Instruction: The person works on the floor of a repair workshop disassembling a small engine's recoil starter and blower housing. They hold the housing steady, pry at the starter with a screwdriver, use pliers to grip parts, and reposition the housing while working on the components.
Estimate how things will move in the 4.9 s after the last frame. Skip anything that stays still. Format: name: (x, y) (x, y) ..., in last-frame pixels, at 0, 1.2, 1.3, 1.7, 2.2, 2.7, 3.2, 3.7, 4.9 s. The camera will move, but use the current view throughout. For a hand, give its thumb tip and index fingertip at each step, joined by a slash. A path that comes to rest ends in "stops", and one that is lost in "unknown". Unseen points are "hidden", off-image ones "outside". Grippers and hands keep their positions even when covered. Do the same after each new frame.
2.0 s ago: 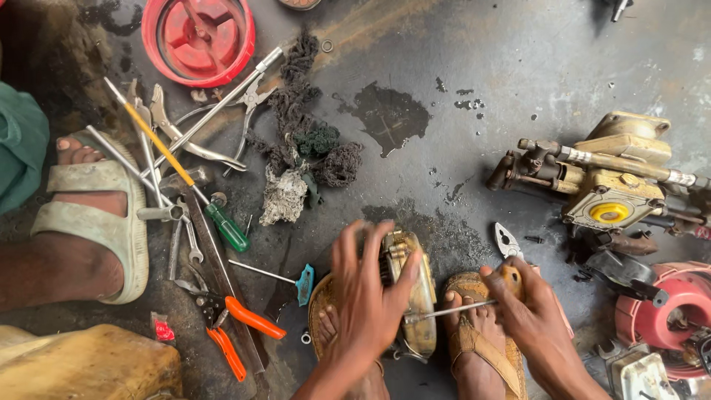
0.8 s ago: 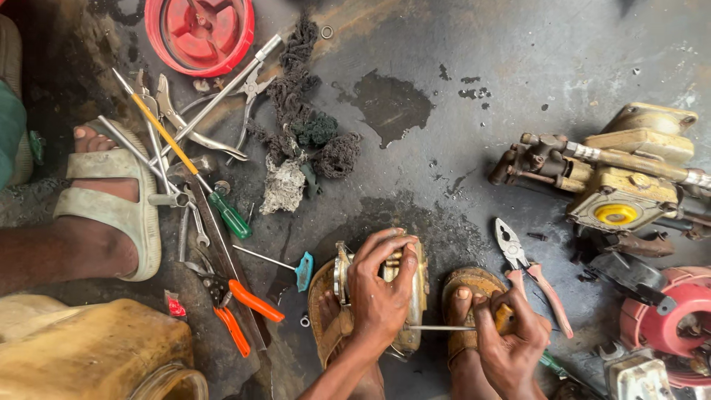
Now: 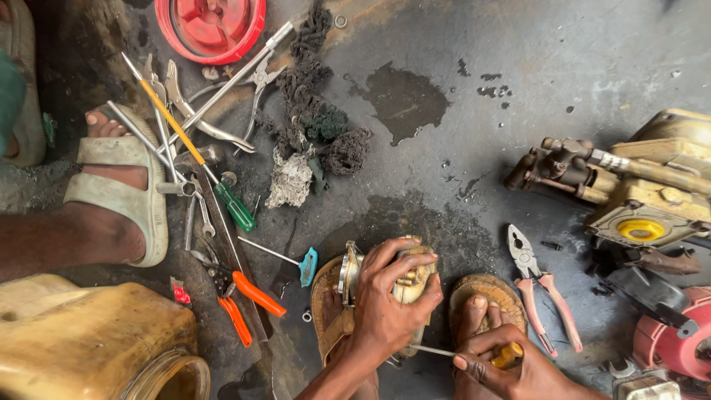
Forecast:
yellow T-handle screwdriver: (480, 356) (491, 325) (493, 324) (490, 319) (473, 322) (471, 325) (477, 333) (484, 343) (461, 303)
left hand: (436, 281)/(432, 259) (434, 254)/(428, 239) (434, 251)/(427, 236) (436, 251)/(426, 239) (427, 252)/(415, 243) (431, 253)/(420, 241) (444, 246)/(427, 230) (441, 272)/(437, 254) (370, 303)/(392, 223)
right hand: (463, 365)/(471, 357) (488, 303)/(501, 320) (490, 298)/(505, 315) (497, 296)/(505, 304) (482, 298)/(492, 298) (480, 300)/(488, 307) (475, 313)/(487, 324) (471, 345)/(476, 344) (447, 307)/(447, 262)

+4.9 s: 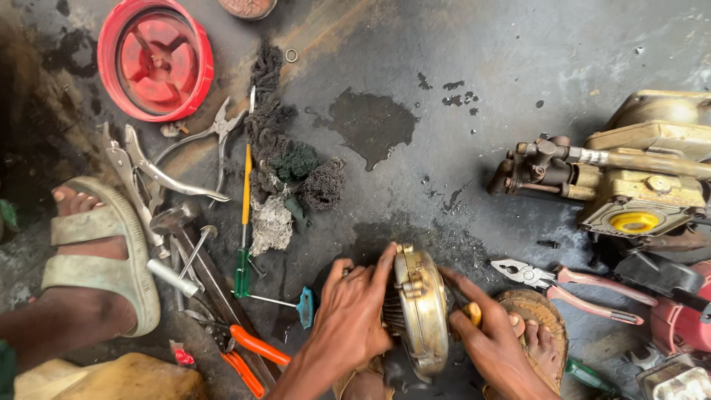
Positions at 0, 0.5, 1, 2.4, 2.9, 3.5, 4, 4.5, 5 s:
brass-colored engine blower housing: (416, 309) (402, 305) (396, 306) (383, 313) (376, 314) (376, 297) (380, 288) (385, 286) (387, 285)
yellow T-handle screwdriver: (467, 310) (470, 296) (501, 369) (454, 369) (453, 371) (462, 352) (462, 342) (467, 342) (473, 341)
left hand: (374, 328)/(381, 242) (361, 312)/(364, 245) (364, 309)/(365, 246) (359, 316)/(355, 265) (361, 314)/(342, 279) (366, 297)/(341, 257) (365, 293)/(345, 246) (367, 290)/(348, 244) (363, 289)/(353, 245)
right hand: (453, 316)/(446, 269) (452, 303)/(441, 255) (485, 378)/(475, 365) (434, 375)/(440, 392) (434, 377)/(433, 391) (449, 355)/(444, 367) (445, 347)/(452, 366) (444, 347)/(455, 368) (447, 343)/(460, 373)

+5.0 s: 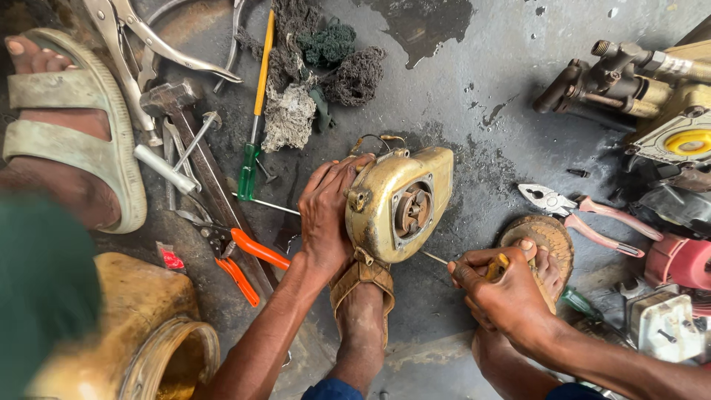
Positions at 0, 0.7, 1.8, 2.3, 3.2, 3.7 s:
brass-colored engine blower housing: (398, 204) (394, 195) (383, 175) (380, 179) (381, 182) (388, 177)
yellow T-handle screwdriver: (475, 264) (483, 250) (478, 196) (478, 202) (456, 239) (463, 246)
left hand: (370, 207)/(368, 158) (371, 207)/(363, 152) (383, 188)/(356, 146) (373, 177)/(348, 141) (352, 189)/(348, 139) (359, 228)/(338, 152)
right hand: (449, 265)/(458, 293) (472, 240)/(478, 250) (488, 186)/(504, 189) (484, 187)/(504, 191) (507, 288)/(463, 243) (501, 272)/(476, 235)

